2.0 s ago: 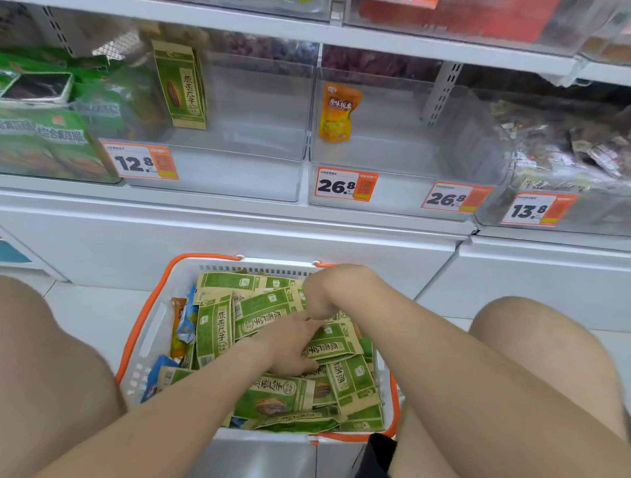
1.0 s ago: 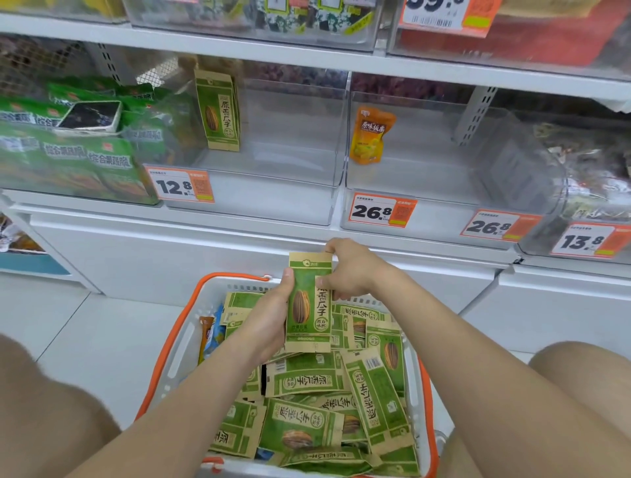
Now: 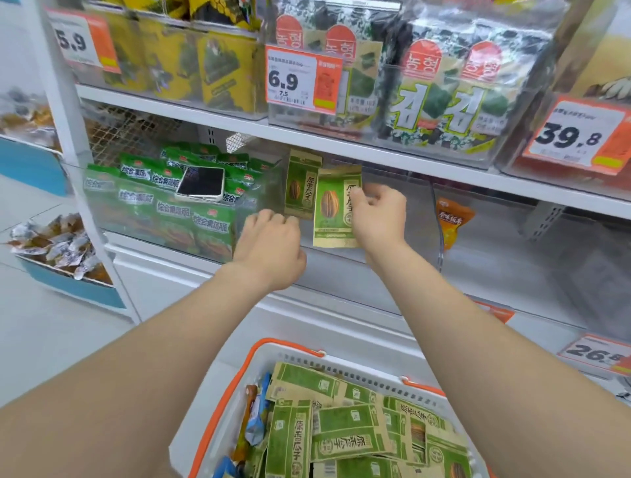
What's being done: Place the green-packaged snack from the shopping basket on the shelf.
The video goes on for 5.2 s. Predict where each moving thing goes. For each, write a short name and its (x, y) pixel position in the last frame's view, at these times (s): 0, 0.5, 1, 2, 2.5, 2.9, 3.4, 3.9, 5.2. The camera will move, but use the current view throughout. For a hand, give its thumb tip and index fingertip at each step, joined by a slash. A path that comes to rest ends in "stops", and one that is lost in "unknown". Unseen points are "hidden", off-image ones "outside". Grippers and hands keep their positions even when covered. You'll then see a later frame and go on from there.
green sunflower seed packet: (336, 206) (303, 188) (298, 191) (295, 236) (295, 236) (295, 236) (295, 236) (295, 236) hidden
green sunflower seed packet: (350, 432) (350, 432) (350, 432) (350, 432) (346, 436) (351, 382) (354, 351) (356, 300) hidden
left hand: (295, 248)/(287, 241) (283, 260)/(286, 256) (284, 262)/(288, 257) (320, 403)/(306, 385) (326, 420)/(323, 399) (348, 418)/(350, 392) (353, 341)/(375, 340) (345, 272)/(353, 283) (266, 227)/(268, 225)
right hand: (357, 188)/(361, 186) (319, 193)/(322, 182) (315, 187)/(332, 184) (363, 380)/(346, 382) (373, 469)/(354, 414) (350, 362)/(376, 377) (383, 307)/(390, 340) (366, 298)/(361, 297) (281, 240)/(286, 230)

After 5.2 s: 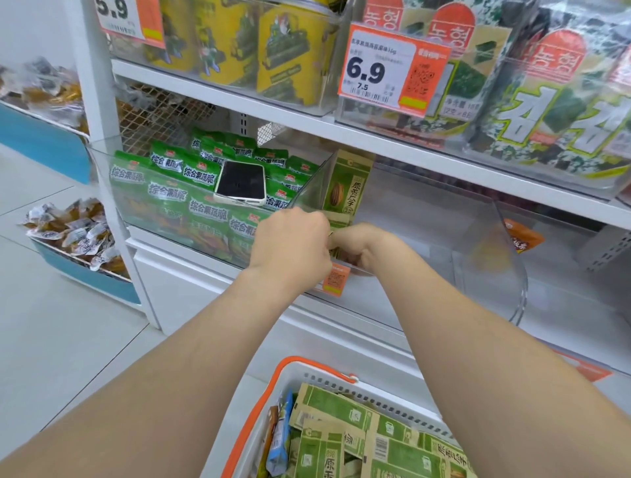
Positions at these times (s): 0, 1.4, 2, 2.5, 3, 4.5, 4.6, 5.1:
green sunflower seed packet: outside outside outside outside outside (425, 292) (417, 264) (350, 200)
left hand: (316, 241)/(317, 239) (319, 239)/(316, 240) (355, 342)/(345, 336) (377, 472)/(355, 448) (363, 477)/(371, 457) (392, 262)/(397, 285) (360, 243)/(364, 246) (337, 263)/(321, 266)
right hand: (322, 252)/(330, 242) (319, 209)/(346, 215) (396, 276)/(381, 268) outside outside (439, 311)/(445, 290) (437, 280)/(437, 264) (356, 212)/(367, 205)

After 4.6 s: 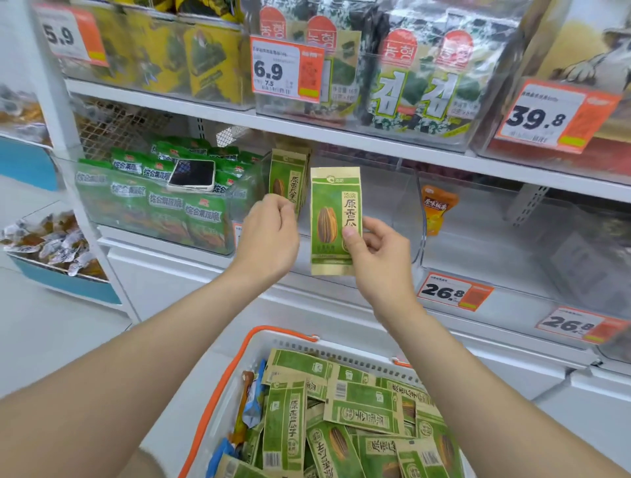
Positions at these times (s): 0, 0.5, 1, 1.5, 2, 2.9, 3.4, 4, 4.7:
green sunflower seed packet: (335, 221) (291, 182) (281, 186) stops
green sunflower seed packet: (365, 402) (365, 402) (365, 402) (365, 402) (365, 402) (351, 393) (345, 329) (333, 313) (319, 268)
left hand: (283, 207)/(290, 211) (275, 230)/(265, 235) (279, 228)/(265, 240) (276, 225)/(264, 216) (311, 372)/(297, 366) (309, 384)/(323, 372) (355, 329)/(352, 317) (329, 272)/(342, 277) (321, 227)/(329, 228)
right hand: (348, 230)/(351, 220) (296, 191)/(305, 184) (288, 202)/(299, 199) (297, 202)/(291, 205) (349, 382)/(336, 380) (349, 372)/(358, 365) (369, 292)/(365, 307) (355, 293)/(348, 290) (337, 263)/(334, 255)

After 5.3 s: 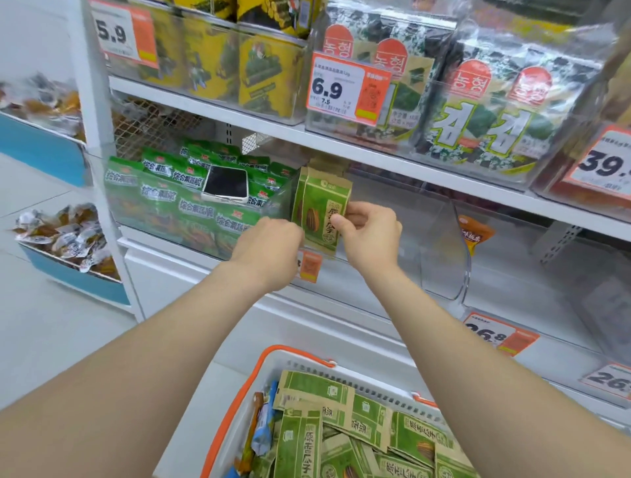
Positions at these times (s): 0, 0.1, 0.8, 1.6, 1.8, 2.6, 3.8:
green sunflower seed packet: (323, 211) (317, 216) (311, 207) (315, 212) stops
green sunflower seed packet: (343, 461) (343, 461) (343, 461) (343, 461) (343, 461) (351, 457) (361, 338)
left hand: (282, 248)/(295, 245) (284, 246)/(297, 246) (284, 246)/(292, 245) (314, 366)/(299, 358) (336, 396)/(323, 385) (330, 422)/(344, 388) (360, 304)/(376, 316)
right hand: (334, 214)/(336, 212) (326, 219)/(332, 219) (313, 214)/(329, 219) (357, 365)/(336, 371) (362, 431)/(352, 436) (372, 453)/(366, 451) (386, 326)/(385, 324)

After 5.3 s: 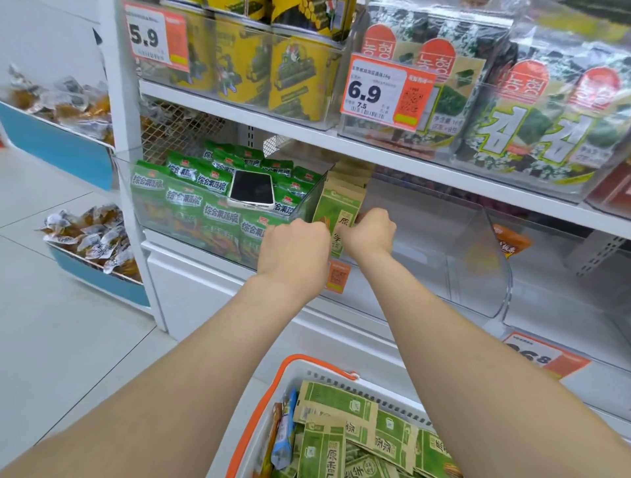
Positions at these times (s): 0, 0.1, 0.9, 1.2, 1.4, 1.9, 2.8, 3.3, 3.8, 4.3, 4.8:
green sunflower seed packet: (323, 451) (323, 451) (323, 451) (323, 451) outside (368, 458) (377, 385) (388, 350) (388, 222) (332, 219) (332, 223)
left hand: (316, 252)/(318, 246) (316, 253)/(318, 246) (344, 392)/(328, 381) (329, 453)/(359, 447) (317, 469)/(359, 464) (362, 441)/(377, 437) (362, 339)/(375, 349) (378, 295)/(393, 302) (324, 269)/(316, 251) (313, 255)/(316, 251) (316, 261)/(313, 250)
right hand: (340, 225)/(349, 230) (338, 228)/(349, 233) (399, 377)/(384, 381) (406, 462)/(386, 457) outside/(387, 475) (406, 464)/outside (401, 390)/(398, 385) (414, 350)/(416, 334) (408, 235)/(414, 216) (336, 227)/(349, 220) (341, 233)/(362, 236)

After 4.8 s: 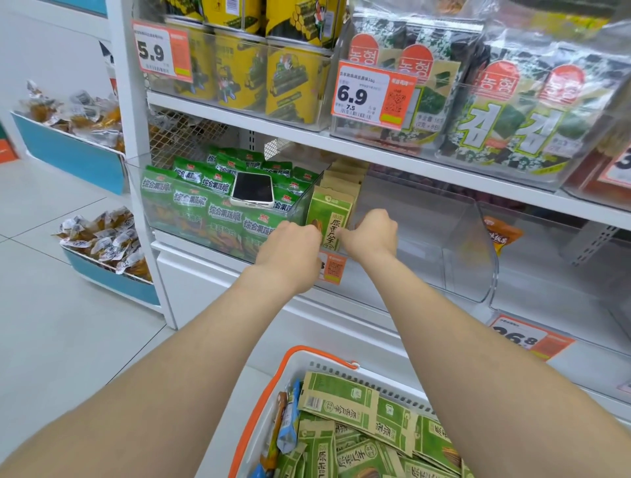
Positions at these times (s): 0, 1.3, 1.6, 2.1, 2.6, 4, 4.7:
green sunflower seed packet: (339, 401) (339, 401) (372, 430) (394, 407) (387, 392) (391, 325) (338, 221)
left hand: (313, 253)/(311, 244) (324, 416)/(358, 376) (348, 427)/(360, 406) (372, 400)/(396, 392) (365, 337)/(379, 342) (387, 281)/(400, 296) (290, 259)/(301, 252)
right hand: (337, 228)/(357, 230) (415, 466)/(390, 440) (415, 451)/(396, 440) (392, 391)/(376, 399) (416, 371)/(401, 350) (407, 336)/(415, 318) (358, 229)/(362, 220)

